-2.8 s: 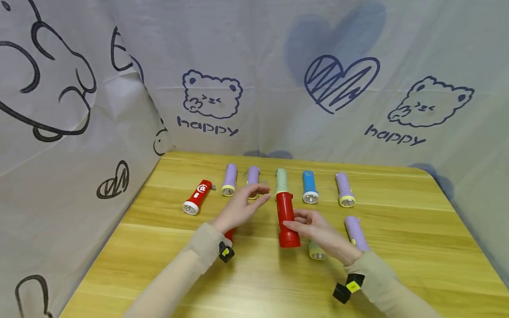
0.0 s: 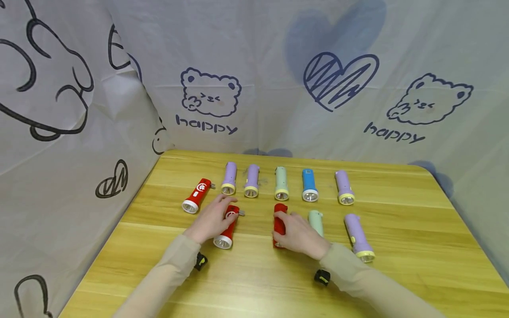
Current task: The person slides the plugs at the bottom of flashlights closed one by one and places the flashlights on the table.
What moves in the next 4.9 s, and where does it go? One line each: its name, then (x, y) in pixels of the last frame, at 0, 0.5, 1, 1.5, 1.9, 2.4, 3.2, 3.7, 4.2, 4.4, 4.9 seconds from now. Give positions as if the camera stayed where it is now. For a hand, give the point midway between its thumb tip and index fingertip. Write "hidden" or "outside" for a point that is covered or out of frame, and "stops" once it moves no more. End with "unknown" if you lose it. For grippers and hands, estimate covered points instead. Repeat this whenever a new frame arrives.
red flashlight with white emblem and rim: (227, 227) (227, 227) (227, 227) (227, 227) (227, 227) (230, 226) (237, 216) (249, 202) (256, 201) (259, 202) (262, 203)
left hand: (237, 204) (232, 204) (231, 211) (240, 215) (243, 218) (243, 219) (245, 205) (251, 195) (259, 202) (263, 202) (268, 200)
right hand: (271, 221) (274, 215) (266, 211) (264, 211) (262, 213) (264, 214) (270, 208) (278, 198) (282, 188) (282, 184) (280, 180)

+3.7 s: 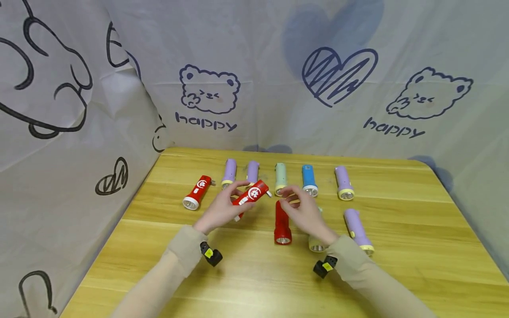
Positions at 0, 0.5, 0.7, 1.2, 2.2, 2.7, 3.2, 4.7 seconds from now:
red flashlight with white emblem and rim: (248, 199) (256, 198) (259, 199) (262, 199) (261, 197) (262, 199) stops
left hand: (251, 191) (259, 199) (262, 199) (267, 196) (267, 191) (269, 192) (270, 192) (269, 196)
right hand: (277, 195) (281, 184) (281, 180) (279, 176) (273, 179) (276, 183) (277, 183) (279, 186)

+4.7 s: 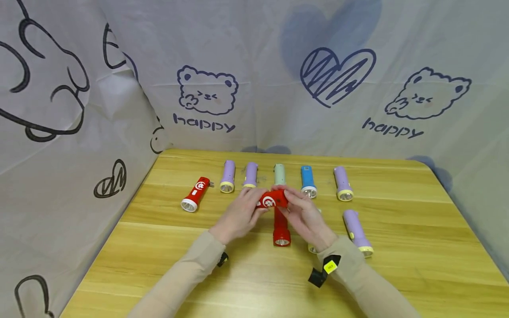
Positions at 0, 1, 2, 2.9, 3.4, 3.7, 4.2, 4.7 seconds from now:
red flashlight with white emblem and rim: (262, 203) (260, 204) (262, 208) (259, 203) (254, 203) (252, 211) (248, 218) (250, 221)
left hand: (267, 198) (264, 197) (265, 201) (262, 200) (259, 201) (256, 208) (252, 216) (252, 217)
right hand: (278, 187) (277, 190) (278, 191) (282, 193) (289, 196) (287, 198) (283, 201) (281, 204)

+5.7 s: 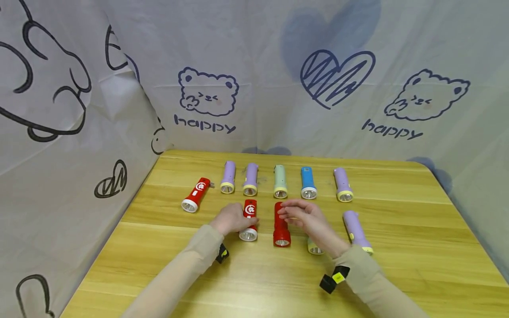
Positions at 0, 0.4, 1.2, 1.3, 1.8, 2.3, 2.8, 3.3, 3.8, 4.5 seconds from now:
left hand: (250, 217) (250, 218) (236, 209) (231, 204) (206, 178) (204, 177) (203, 185) (203, 190) (204, 194) (207, 193)
right hand: (280, 205) (279, 205) (262, 204) (260, 203) (248, 202) (245, 202) (244, 204) (246, 206) (252, 206) (257, 206)

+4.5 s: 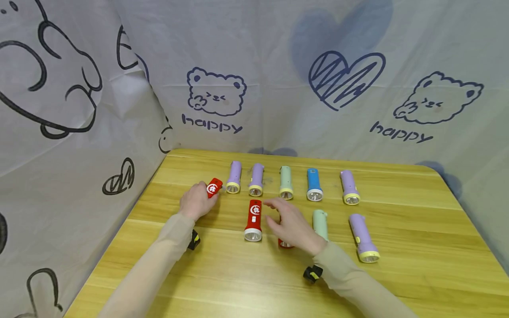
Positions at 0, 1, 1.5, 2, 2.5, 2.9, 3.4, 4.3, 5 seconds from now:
red flashlight with white emblem and rim: (208, 196) (241, 188) (258, 194) (260, 197) (260, 198) (260, 200) stops
left hand: (213, 192) (249, 184) (266, 189) (268, 189) (266, 188) (268, 190) (265, 193) stops
right hand: (262, 207) (281, 196) (284, 187) (283, 183) (276, 185) (276, 186) (277, 185) (279, 189) (279, 189)

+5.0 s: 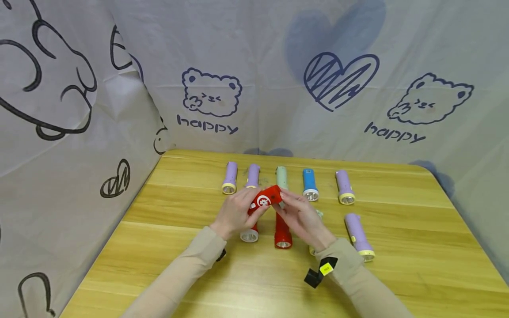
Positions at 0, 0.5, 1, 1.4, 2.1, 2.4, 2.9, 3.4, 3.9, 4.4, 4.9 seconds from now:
red flashlight with white emblem and rim: (257, 204) (258, 207) (260, 208) (260, 208) (256, 206) (254, 202) (246, 193) (238, 200) (228, 212) (223, 216) (221, 217)
left hand: (264, 196) (265, 199) (265, 200) (265, 201) (261, 201) (260, 197) (253, 189) (241, 197) (232, 208) (227, 212) (225, 211)
right hand: (275, 190) (274, 193) (278, 194) (279, 194) (283, 191) (287, 192) (301, 195) (318, 199) (328, 201) stops

